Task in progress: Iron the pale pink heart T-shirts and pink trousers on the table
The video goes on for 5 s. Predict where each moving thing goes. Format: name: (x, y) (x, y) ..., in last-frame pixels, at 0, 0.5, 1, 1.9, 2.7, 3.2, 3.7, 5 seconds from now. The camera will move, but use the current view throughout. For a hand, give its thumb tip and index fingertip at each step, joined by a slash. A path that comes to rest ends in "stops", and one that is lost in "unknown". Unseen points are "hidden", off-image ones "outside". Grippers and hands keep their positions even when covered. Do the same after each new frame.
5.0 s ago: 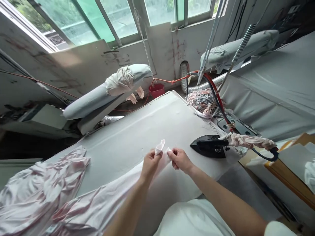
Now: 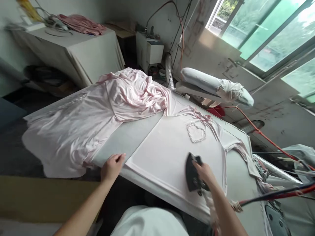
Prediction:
black steam iron: (194, 173) (261, 201) (261, 201) (261, 201) (261, 201) (261, 201) (261, 201) (258, 199)
pale pink heart T-shirt: (180, 149) (183, 155) (167, 193) (179, 174) (175, 166) (185, 175) (178, 171) (178, 179)
left hand: (124, 155)/(124, 156) (152, 139)/(148, 141) (125, 197)/(128, 189) (204, 153)/(202, 156) (201, 160)/(193, 159) unknown
right hand: (194, 162)/(195, 171) (221, 182)/(220, 182) outside (208, 155)/(206, 153) (195, 160)/(194, 162) (205, 159)/(202, 162) (195, 181)/(207, 179) (270, 185)/(273, 186)

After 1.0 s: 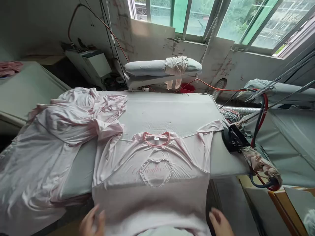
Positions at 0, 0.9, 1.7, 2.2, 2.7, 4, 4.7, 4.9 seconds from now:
black steam iron: (233, 138) (233, 138) (233, 138) (233, 138) (233, 138) (230, 139) (179, 145) (175, 135)
pale pink heart T-shirt: (154, 180) (158, 159) (153, 154) (161, 156) (161, 157) (163, 163) (160, 161) (157, 162)
left hand: (106, 208)/(111, 200) (171, 129)/(171, 133) (171, 136)/(166, 139) unknown
right hand: (209, 212)/(205, 212) (178, 128)/(177, 128) (167, 139)/(168, 142) (171, 133)/(172, 137) (175, 156)/(184, 148) (230, 123)/(234, 123) (171, 136)/(174, 137) (167, 126)/(170, 129)

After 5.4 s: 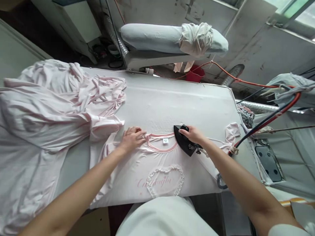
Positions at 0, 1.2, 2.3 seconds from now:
black steam iron: (186, 140) (170, 119) (179, 110)
left hand: (144, 135)/(142, 133) (146, 151)/(149, 150) (128, 166)/(114, 156)
right hand: (179, 131)/(183, 134) (159, 109)/(167, 112) (152, 149)/(149, 148)

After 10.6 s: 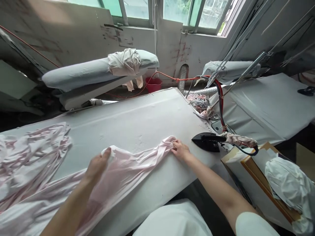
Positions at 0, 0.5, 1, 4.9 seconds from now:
pale pink heart T-shirt: (94, 193) (81, 197) (99, 193) hidden
left hand: (112, 148)/(111, 160) (149, 130)/(147, 135) (163, 161)/(163, 163) unknown
right hand: (171, 150)/(172, 147) (168, 128)/(172, 129) (205, 141)/(204, 134) unknown

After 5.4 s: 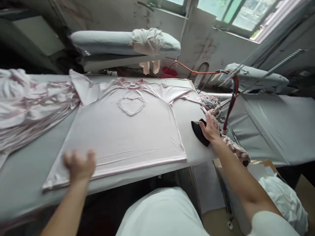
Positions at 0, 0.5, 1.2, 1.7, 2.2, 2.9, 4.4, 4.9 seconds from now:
black steam iron: (201, 132) (159, 161) (172, 137) (205, 129) stops
pale pink heart T-shirt: (125, 131) (129, 131) (122, 136) (122, 134) (118, 186) (107, 161) (120, 152) (136, 152)
left hand: (108, 146)/(92, 145) (43, 186)/(39, 180) (64, 157)/(61, 159) (42, 151)/(56, 156) (30, 228)/(40, 219) (70, 136)/(65, 138) (131, 135)/(131, 140) unknown
right hand: (199, 127)/(200, 126) (145, 161)/(151, 159) (157, 123)/(160, 128) (173, 139)/(176, 140) (177, 205)/(178, 204) (100, 120)/(98, 124) (134, 132)/(133, 136) (133, 131)/(134, 135)

